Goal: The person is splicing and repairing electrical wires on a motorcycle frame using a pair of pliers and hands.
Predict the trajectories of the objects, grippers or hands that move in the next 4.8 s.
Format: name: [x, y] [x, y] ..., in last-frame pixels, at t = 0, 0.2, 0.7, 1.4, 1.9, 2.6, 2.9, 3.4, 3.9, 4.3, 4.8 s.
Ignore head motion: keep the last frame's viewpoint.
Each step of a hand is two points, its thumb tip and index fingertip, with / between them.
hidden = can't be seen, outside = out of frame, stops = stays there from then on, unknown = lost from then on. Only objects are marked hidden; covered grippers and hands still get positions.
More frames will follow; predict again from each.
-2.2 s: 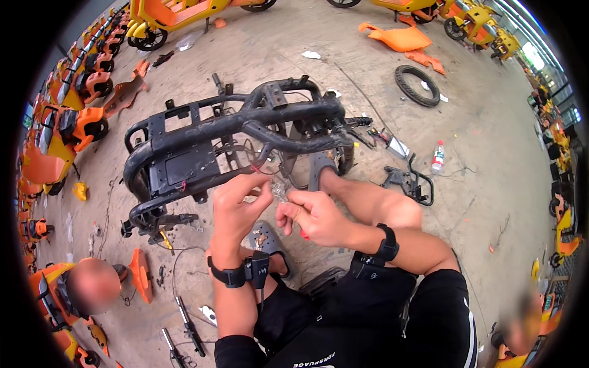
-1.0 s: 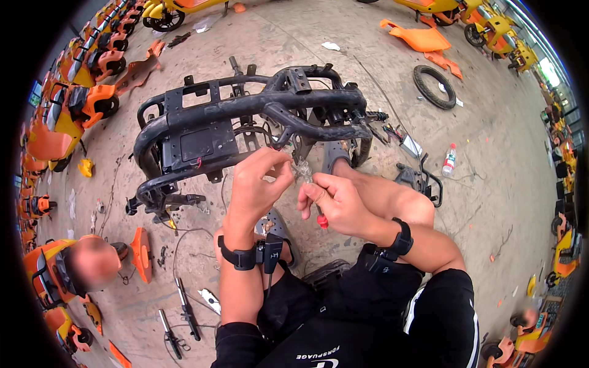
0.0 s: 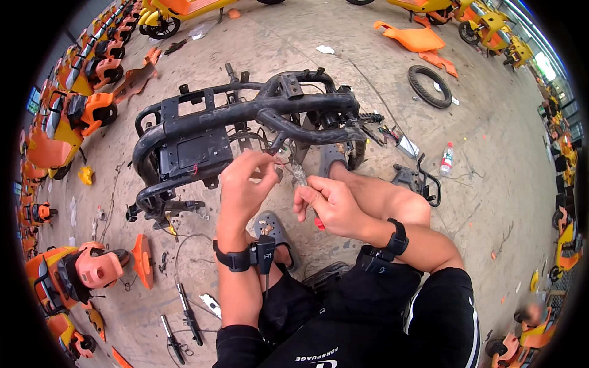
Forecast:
metal pliers with red handles: [303, 183] [301, 187] [297, 183] [290, 177] [288, 175] [296, 174] [299, 177] [309, 179] [305, 178] [303, 179] [290, 178]
left hand: [273, 168]/[274, 162] [275, 169]/[278, 159] [279, 171]/[280, 163] [273, 167]/[276, 157] [270, 168]/[275, 158] [278, 167]/[280, 162] [284, 169]/[286, 160] [287, 168]/[288, 156] [283, 162]/[283, 155] [285, 168]/[280, 158] [269, 168]/[262, 150]
right hand: [300, 191]/[300, 206] [299, 193]/[298, 207] [295, 191]/[293, 203] [291, 187]/[289, 202] [289, 186]/[288, 201] [293, 184]/[288, 195] [299, 184]/[294, 197] [307, 184]/[303, 196] [307, 185]/[302, 198] [304, 188]/[299, 200] [291, 186]/[288, 194]

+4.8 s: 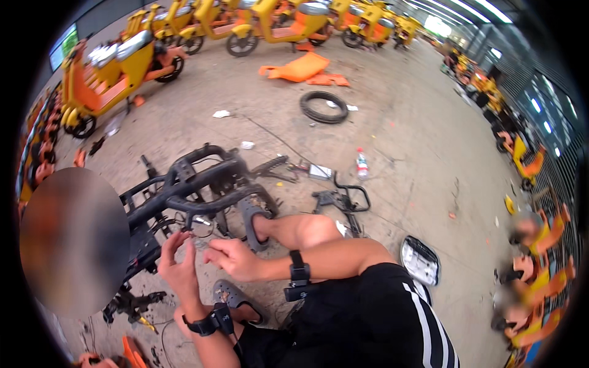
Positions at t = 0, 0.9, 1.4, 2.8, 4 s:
left hand: [189, 245]/[178, 232] [188, 246]/[182, 236] [192, 247]/[186, 241] [190, 246]/[188, 238] [182, 245]/[180, 239]

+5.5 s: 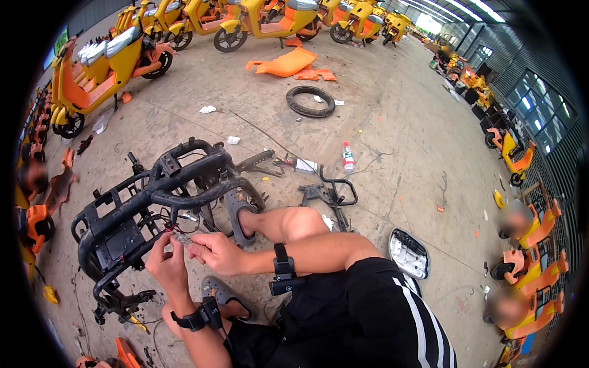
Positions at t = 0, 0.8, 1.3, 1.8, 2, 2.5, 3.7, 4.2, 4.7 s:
metal pliers with red handles: [186, 241] [197, 235] [198, 234] [197, 228] [191, 235] [189, 240] [169, 249] [181, 246] [182, 244]
left hand: [172, 237]/[169, 234] [163, 235]/[161, 232] [172, 238]/[175, 236] [222, 259]/[209, 241] [213, 252]/[204, 242] [195, 246]/[196, 258] [175, 246]/[168, 237] [186, 245]/[175, 234] [185, 247]/[174, 236]
right hand: [192, 248]/[197, 257] [197, 240]/[201, 253] [200, 239]/[202, 251] [196, 232]/[192, 240] [191, 241]/[186, 245] [189, 234]/[181, 224] [172, 237]/[169, 234] [183, 231]/[178, 235] [186, 239]/[183, 238]

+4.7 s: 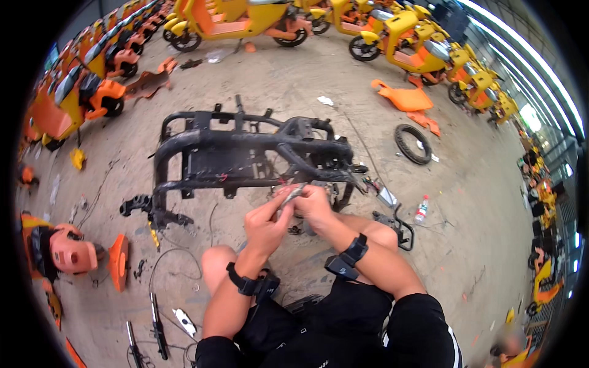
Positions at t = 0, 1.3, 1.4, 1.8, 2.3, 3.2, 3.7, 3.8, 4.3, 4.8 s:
metal pliers with red handles: [287, 200] [275, 197] [272, 197] [274, 194] [283, 200] [286, 203] [259, 188] [257, 185] [250, 179] [241, 178]
red and black electrical wire: [284, 182] [288, 183] [287, 182] [289, 181] [282, 183] [287, 182] [278, 183] [277, 182] [276, 182] [266, 179]
left hand: [288, 204]/[285, 189] [278, 201]/[278, 192] [276, 201]/[278, 195] [278, 199]/[277, 192] [288, 207]/[286, 194] [287, 205]/[286, 196] [266, 191]/[266, 183] [266, 188]/[266, 181] [258, 182]/[264, 181] [249, 184]/[254, 182]
right hand: [285, 197]/[281, 195] [281, 190]/[277, 186] [280, 190]/[276, 187] [281, 193]/[274, 187] [286, 192]/[277, 190] [284, 190]/[276, 187] [297, 186]/[294, 175] [296, 186]/[294, 175] [289, 169]/[284, 157] [264, 184]/[261, 172]

